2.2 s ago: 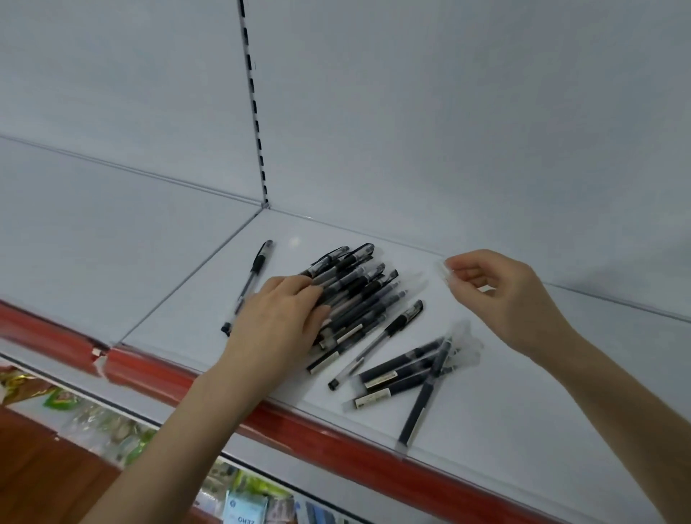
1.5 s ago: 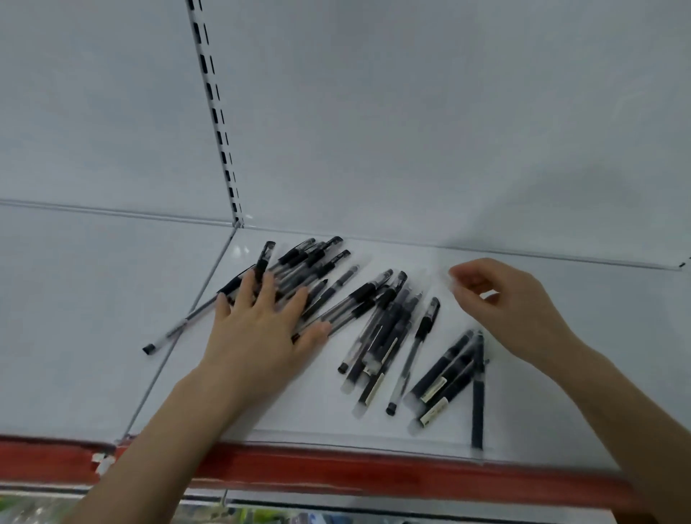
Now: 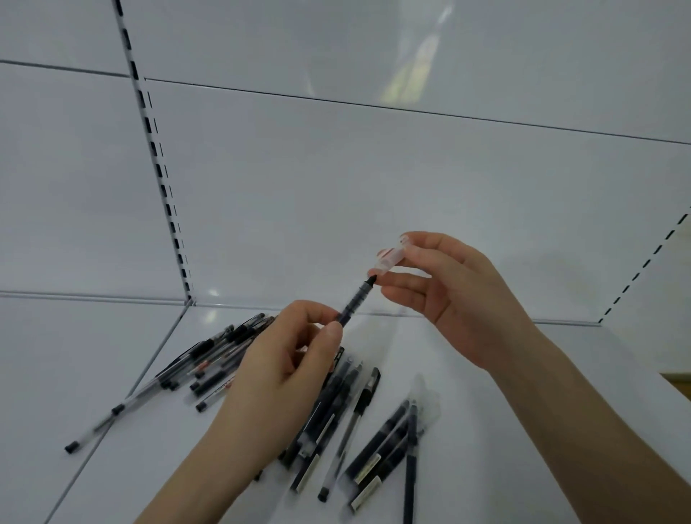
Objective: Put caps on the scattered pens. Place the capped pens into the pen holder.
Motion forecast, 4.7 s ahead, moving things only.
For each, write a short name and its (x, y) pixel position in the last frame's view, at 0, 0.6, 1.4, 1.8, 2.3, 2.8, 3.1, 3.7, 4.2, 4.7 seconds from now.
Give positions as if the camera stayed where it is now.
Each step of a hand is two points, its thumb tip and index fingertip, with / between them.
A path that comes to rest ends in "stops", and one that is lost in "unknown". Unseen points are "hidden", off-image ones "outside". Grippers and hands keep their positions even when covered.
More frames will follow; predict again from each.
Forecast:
translucent pen cap: (390, 258) (379, 288) hidden hidden hidden hidden hidden hidden hidden hidden
black rollerball pen: (354, 304) (355, 319) (361, 433) (387, 404) (387, 404) hidden hidden hidden hidden hidden
black pen with frosted cap: (411, 454) (411, 454) (390, 445) (407, 398) (425, 391) (289, 316) outside hidden outside outside
bunch of black pens: hidden hidden (229, 354) (262, 357) (268, 370) (192, 376) outside hidden hidden hidden
left hand: (336, 320)/(347, 330) (348, 340)/(354, 346) (225, 357)/(211, 358) (266, 358)/(259, 348) (281, 375)/(268, 372) (228, 334)/(226, 361) outside unknown
right hand: (401, 246)/(397, 239) (382, 269)/(379, 273) (361, 426)/(404, 440) (385, 389)/(415, 403) (412, 385)/(429, 396) (285, 298)/(277, 297) outside unknown

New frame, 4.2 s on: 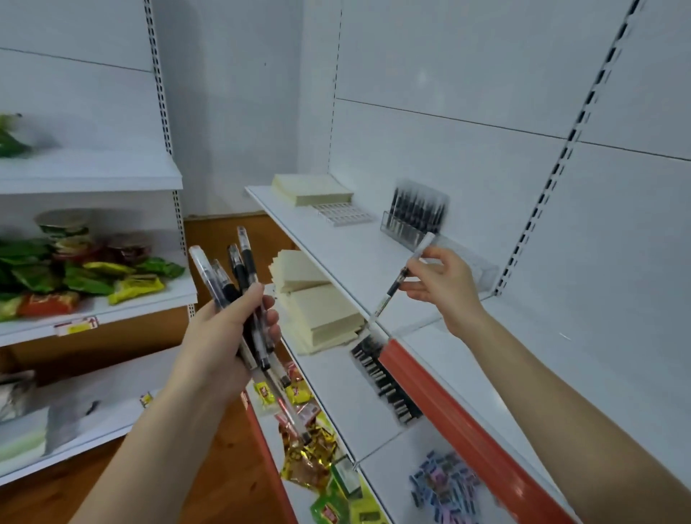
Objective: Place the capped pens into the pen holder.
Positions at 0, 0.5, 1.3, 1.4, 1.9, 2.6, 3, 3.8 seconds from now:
black pen with frosted cap: (403, 277) (407, 225) (445, 205) (444, 204) (438, 217) stops
bunch of black pens: (248, 313) (278, 220) (352, 193) (356, 192) (370, 191) (380, 194) (384, 199) (386, 202)
clear gel pen with black grip: hidden hidden hidden hidden hidden (399, 185) (405, 186) (481, 213)
left hand: (265, 285)/(269, 288) (287, 204)/(292, 206) (365, 184)/(366, 184) (369, 184)/(371, 184) (381, 181)/(383, 182) (390, 190)/(396, 189) (398, 192)/(407, 192) (398, 196)/(404, 195)
right hand: (409, 261)/(416, 253) (425, 211)/(432, 207) (461, 195)/(467, 192) (459, 194)/(465, 191) (451, 208)/(458, 208) (413, 170)/(414, 170) (416, 168)/(415, 169) (491, 203)/(492, 198)

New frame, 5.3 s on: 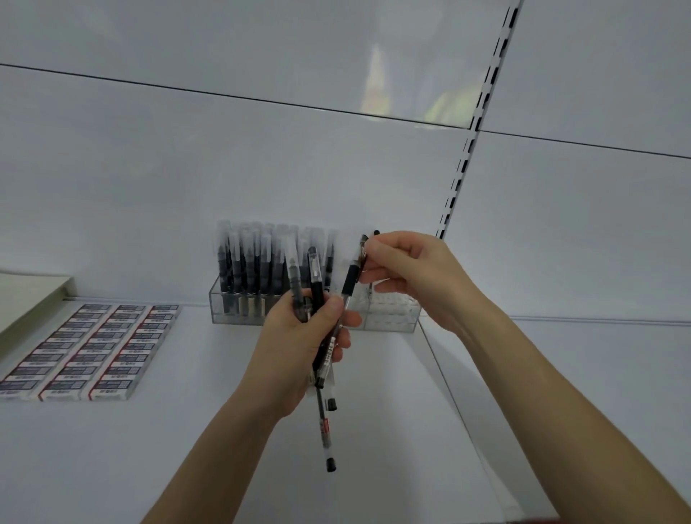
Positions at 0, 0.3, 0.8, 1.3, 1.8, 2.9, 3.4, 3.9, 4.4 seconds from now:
bunch of black pens: (314, 324) (280, 317) (270, 319) (280, 321) (316, 324) (290, 333) hidden hidden hidden
clear gel pen with black grip: (342, 305) (391, 238) (395, 243) (388, 268) hidden (390, 268) stops
clear gel pen with black grip: hidden hidden (282, 308) (300, 312) (347, 314) (397, 271) stops
clear gel pen with black grip: hidden hidden hidden hidden hidden (309, 358) (377, 324) (430, 247) (412, 266)
black pen with frosted cap: hidden hidden hidden hidden hidden (275, 322) (322, 321) (312, 310) (314, 321)
left hand: (338, 295)/(345, 297) (299, 284)/(315, 288) (289, 290)/(299, 277) (300, 295)/(312, 289) (349, 303)/(365, 300) (316, 324)/(331, 299) (366, 320)/(373, 317) (311, 312)/(331, 320) (318, 314)/(328, 300)
right hand: (363, 247)/(361, 248) (413, 206)/(425, 197) (400, 218)/(405, 207) (391, 249)/(396, 245) (353, 260)/(357, 263) (405, 249)/(406, 248) (391, 270)/(393, 275) (444, 212)/(445, 217) (415, 229)/(419, 235)

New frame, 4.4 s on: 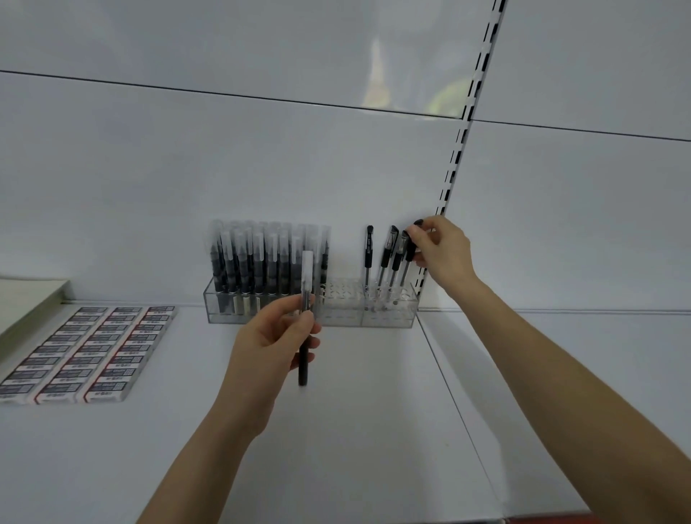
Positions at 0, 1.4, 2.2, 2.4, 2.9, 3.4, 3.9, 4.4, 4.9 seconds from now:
black pen with frosted cap: (306, 319) (341, 243) (336, 268) (336, 268) hidden hidden hidden hidden hidden
left hand: (309, 312)/(318, 298) (310, 376)/(303, 347) (315, 384)/(314, 350) (384, 416)/(367, 360) outside outside outside outside outside
right hand: (410, 224)/(414, 229) (343, 215)/(344, 215) (395, 306)/(398, 291) (511, 368)/(520, 347) outside outside outside outside outside

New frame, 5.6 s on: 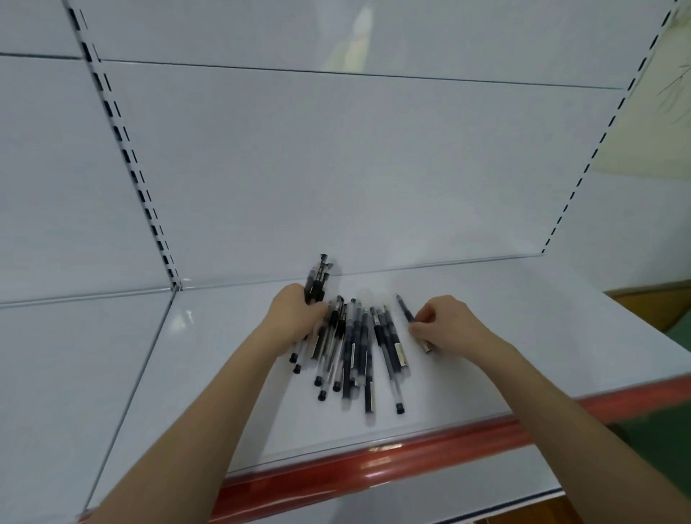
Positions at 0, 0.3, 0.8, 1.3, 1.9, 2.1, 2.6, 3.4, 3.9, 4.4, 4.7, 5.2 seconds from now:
black pen with frosted cap: (412, 321) (383, 245) outside hidden hidden hidden hidden outside outside outside stops
bunch of black pens: (311, 303) (286, 278) outside hidden hidden hidden hidden hidden outside outside outside outside
left hand: (323, 304)/(313, 312) (309, 262)/(312, 273) outside unknown
right hand: (416, 328)/(427, 341) (381, 254)/(379, 253) outside unknown

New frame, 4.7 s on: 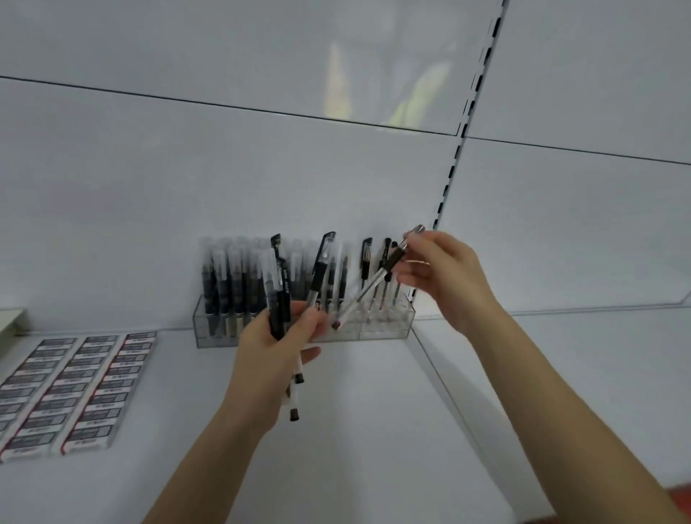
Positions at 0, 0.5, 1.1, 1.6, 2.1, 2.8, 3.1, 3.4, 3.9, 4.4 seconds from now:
bunch of black pens: (289, 319) (288, 322) (282, 325) (279, 323) (273, 330) (295, 332) (291, 323) (284, 327) hidden hidden
clear gel pen with black grip: (378, 277) (402, 260) (376, 283) hidden hidden hidden hidden hidden hidden hidden
clear gel pen with black grip: (315, 286) (318, 290) (325, 290) (407, 244) (381, 280) (382, 282) (382, 282) (382, 282) hidden hidden
clear gel pen with black grip: hidden hidden hidden hidden (307, 301) (414, 253) (414, 255) (393, 282) (395, 284) (398, 286)
clear gel pen with black grip: hidden hidden hidden hidden hidden hidden hidden (298, 318) (359, 335) (431, 256)
black pen with frosted cap: hidden hidden hidden hidden hidden hidden hidden hidden (334, 331) (309, 319)
left hand: (314, 309)/(320, 306) (314, 312)/(316, 309) (308, 317)/(314, 317) (306, 310)/(316, 312) (300, 328)/(307, 312) (323, 318)/(337, 321) (305, 324)/(311, 336) (303, 328)/(316, 320) (362, 331)/(372, 327) (314, 321)/(316, 344)
right hand: (404, 239)/(403, 243) (419, 232)/(412, 233) (382, 249)/(379, 257) (429, 204)/(429, 214) (379, 256)/(389, 272) (445, 214)/(439, 217) (425, 222)/(421, 226) (392, 255)/(399, 269) (372, 275)/(373, 281) (454, 219)/(446, 225)

